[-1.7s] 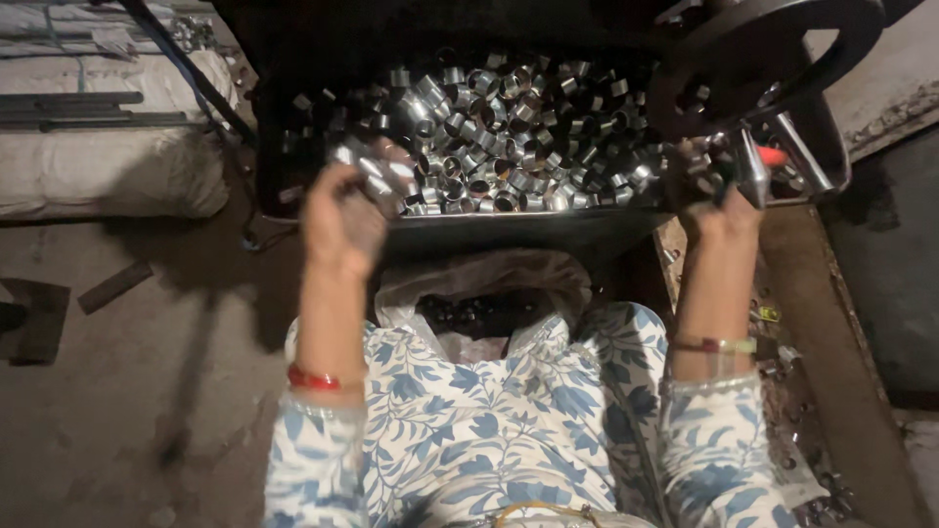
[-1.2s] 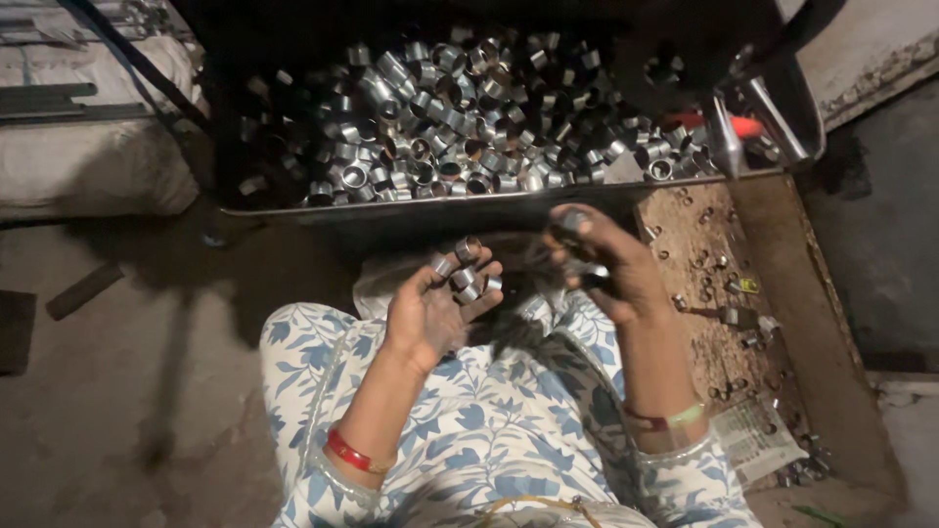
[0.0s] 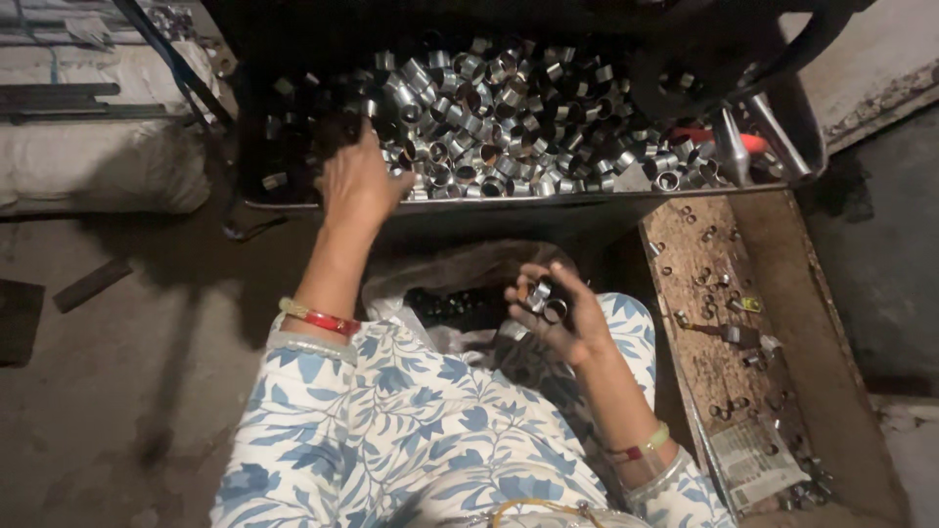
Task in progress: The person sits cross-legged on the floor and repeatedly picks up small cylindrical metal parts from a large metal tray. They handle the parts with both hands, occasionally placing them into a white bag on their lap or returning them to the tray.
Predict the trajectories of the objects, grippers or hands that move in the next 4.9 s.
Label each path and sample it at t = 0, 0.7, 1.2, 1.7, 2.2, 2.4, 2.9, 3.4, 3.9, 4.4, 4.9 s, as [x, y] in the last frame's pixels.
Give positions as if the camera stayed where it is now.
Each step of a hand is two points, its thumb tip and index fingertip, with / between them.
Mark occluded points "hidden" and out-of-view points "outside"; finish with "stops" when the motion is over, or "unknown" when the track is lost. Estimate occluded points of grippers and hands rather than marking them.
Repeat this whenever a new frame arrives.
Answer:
handful of metal rings: [541, 298] [541, 316] [529, 265] [493, 282] [513, 272] [537, 278] [584, 295] [587, 294] [574, 293] [571, 296] [620, 271]
handful of metal rings: hidden hidden [460, 286] [469, 313] [473, 308] hidden hidden hidden hidden hidden hidden
handful of metal rings: hidden hidden hidden hidden hidden hidden hidden hidden [312, 142] [443, 229] [490, 274]
left hand: [413, 179]/[363, 116] [317, 120]/[303, 101] [436, 258]/[467, 251] [455, 279]/[478, 278] [483, 300]/[481, 287] [478, 287]/[456, 262] [347, 195]/[313, 180] [334, 183]/[328, 157] [272, 123]/[305, 107] [415, 213]/[450, 214] [472, 274]/[473, 271]
right hand: [556, 264]/[527, 270] [542, 287]/[524, 286] [531, 287]/[531, 228] [494, 291]/[486, 259] [518, 276]/[514, 251] [544, 277]/[539, 258] [586, 285]/[577, 278] [590, 285]/[580, 277] [579, 283]/[566, 275] [578, 284]/[563, 278] [644, 261]/[625, 257]

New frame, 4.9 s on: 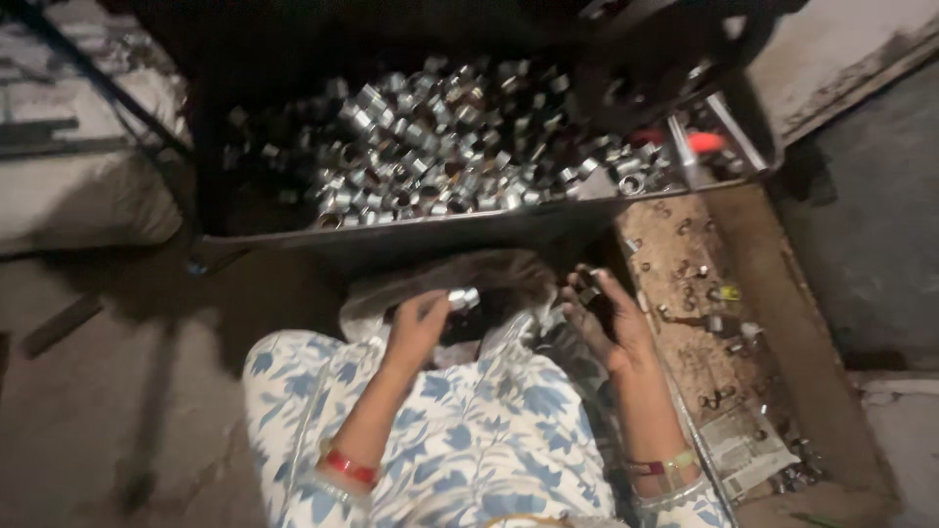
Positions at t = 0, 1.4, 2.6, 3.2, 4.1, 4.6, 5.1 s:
red-handled tool: [693, 141] [693, 141] [774, 108] [711, 79] stops
handful of metal rings: [462, 299] [399, 323] hidden hidden hidden hidden hidden
handful of metal rings: hidden hidden hidden hidden [588, 221] [490, 321] [485, 319]
handful of metal rings: hidden hidden hidden hidden hidden [265, 207] [461, 366]
left hand: [443, 301]/[445, 297] [382, 326]/[395, 319] [281, 169]/[243, 160] [276, 172]/[231, 161] [306, 182]/[257, 156] [236, 183]/[251, 177] [434, 335]/[462, 340]
right hand: [608, 274]/[590, 272] [717, 96]/[721, 92] [822, 115]/[829, 115] [622, 186]/[661, 144] [608, 177]/[578, 179] [502, 287]/[476, 295] [501, 290]/[478, 293]

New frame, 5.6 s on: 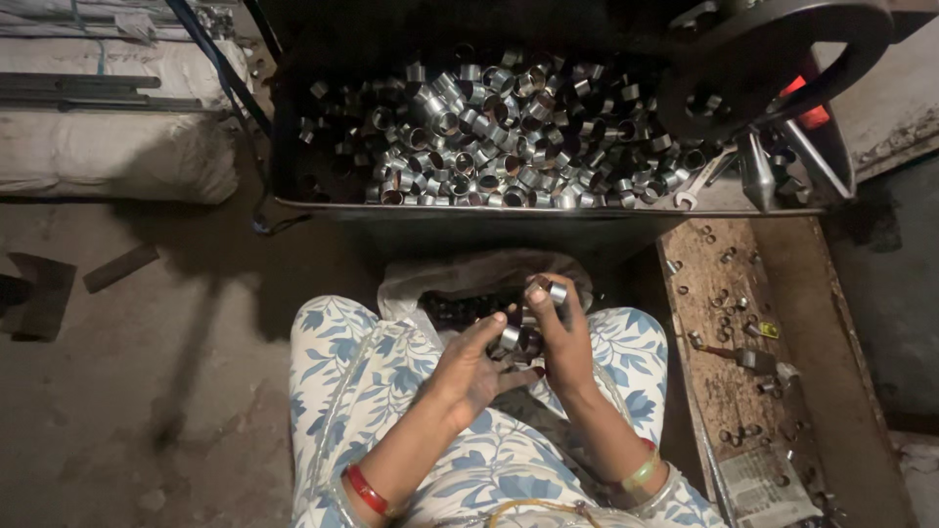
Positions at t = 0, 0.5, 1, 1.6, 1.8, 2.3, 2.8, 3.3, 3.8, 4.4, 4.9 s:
handful of metal rings: [540, 307] [572, 308] [575, 308] [566, 312] [566, 310] [551, 303] [632, 268] hidden hidden hidden hidden
left hand: [498, 317]/[516, 318] [490, 318]/[516, 320] [510, 296]/[491, 277] [489, 302]/[485, 285] [490, 299]/[496, 303] [476, 310]/[490, 317] [444, 193]/[432, 180] [416, 166]/[367, 176] [389, 184]/[367, 153] [385, 183]/[355, 132] [388, 187]/[365, 134]
right hand: [537, 293]/[533, 284] [588, 265]/[559, 271] [606, 282]/[577, 277] [597, 283]/[566, 280] [596, 279]/[566, 275] [583, 273]/[549, 268] [638, 268]/[632, 247] [694, 158]/[706, 135] [682, 162]/[707, 144] [720, 151]/[728, 132] [672, 219]/[663, 204]

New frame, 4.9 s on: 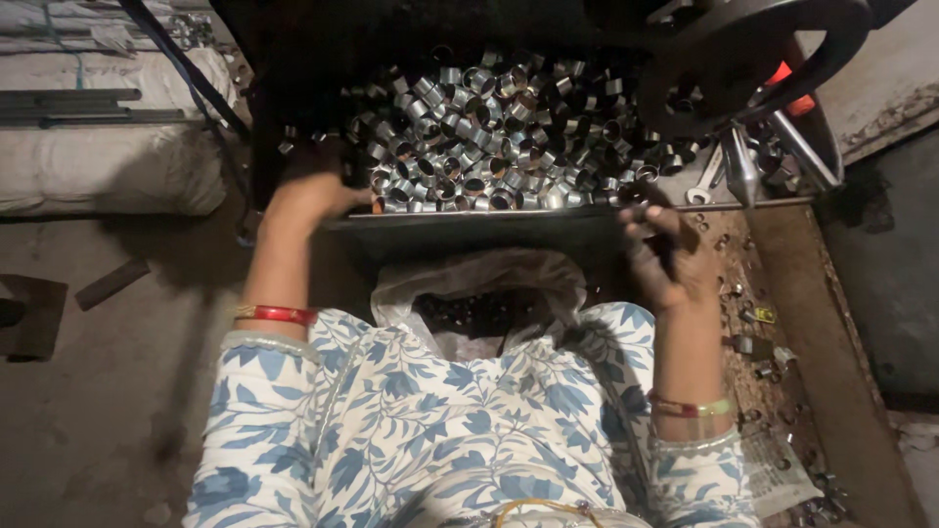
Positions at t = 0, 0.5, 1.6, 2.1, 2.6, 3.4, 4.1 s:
handful of metal rings: [646, 227] [565, 260] [537, 320] [483, 337] [478, 357] [478, 349] [484, 321]
left hand: [369, 194]/[342, 141] [324, 148]/[327, 136] [466, 321]/[474, 304] [475, 294]/[494, 309] [477, 322]/[487, 333] [474, 312]/[488, 325] [464, 289]/[494, 289]
right hand: [654, 213]/[645, 198] [574, 261]/[557, 229] [551, 302]/[525, 289] [574, 236]/[578, 228] [632, 177]/[639, 154] [659, 147]/[662, 143] [531, 247]/[533, 225]

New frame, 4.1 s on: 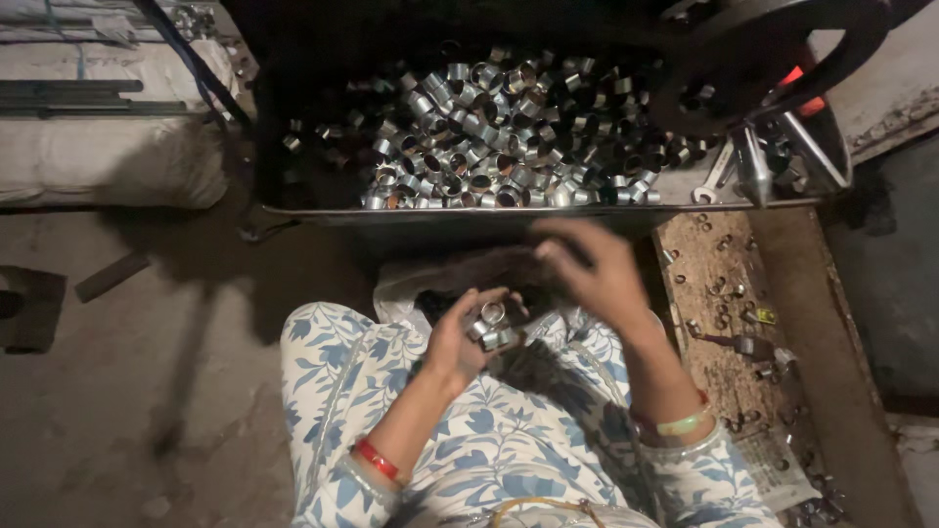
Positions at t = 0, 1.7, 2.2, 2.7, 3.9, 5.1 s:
handful of metal rings: hidden hidden hidden [346, 168] [497, 313] hidden
handful of metal rings: hidden hidden hidden [718, 146] [573, 266] [538, 358]
left hand: [471, 293]/[502, 293] [363, 152]/[353, 136] [386, 142]/[356, 116] [327, 128]/[334, 136] [482, 286]/[508, 293] [415, 174]/[364, 201]

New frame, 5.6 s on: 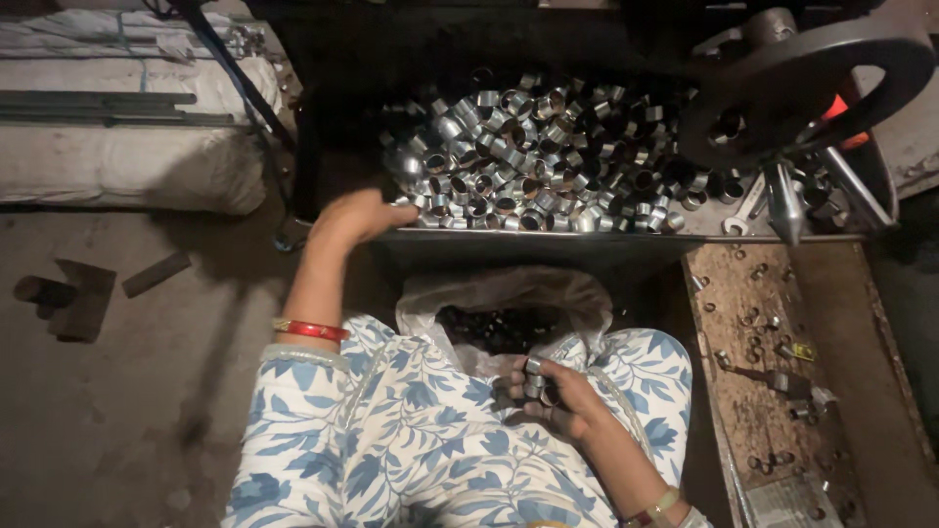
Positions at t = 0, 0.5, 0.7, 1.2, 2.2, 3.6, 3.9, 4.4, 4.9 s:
handful of metal rings: [536, 384] [544, 376] [550, 367] [553, 369] [544, 388] [544, 383] [534, 376] stops
handful of metal rings: hidden [393, 238] [457, 323] [476, 331] hidden hidden hidden hidden hidden
handful of metal rings: hidden hidden hidden hidden hidden [477, 301] [507, 349] hidden hidden
left hand: [411, 215]/[383, 214] [382, 221]/[397, 209] [450, 295]/[469, 297] [447, 303]/[482, 297] [386, 202]/[361, 162] [472, 279]/[495, 269] [498, 346]/[501, 330] [424, 255]/[427, 239] [406, 215]/[378, 150]
right hand: [535, 366]/[520, 363] [544, 355]/[531, 355] [554, 347]/[538, 348] [559, 348]/[544, 351] [541, 368]/[527, 370] [540, 362]/[526, 363] [539, 358]/[516, 354] [527, 358]/[507, 364] [535, 362]/[520, 365]

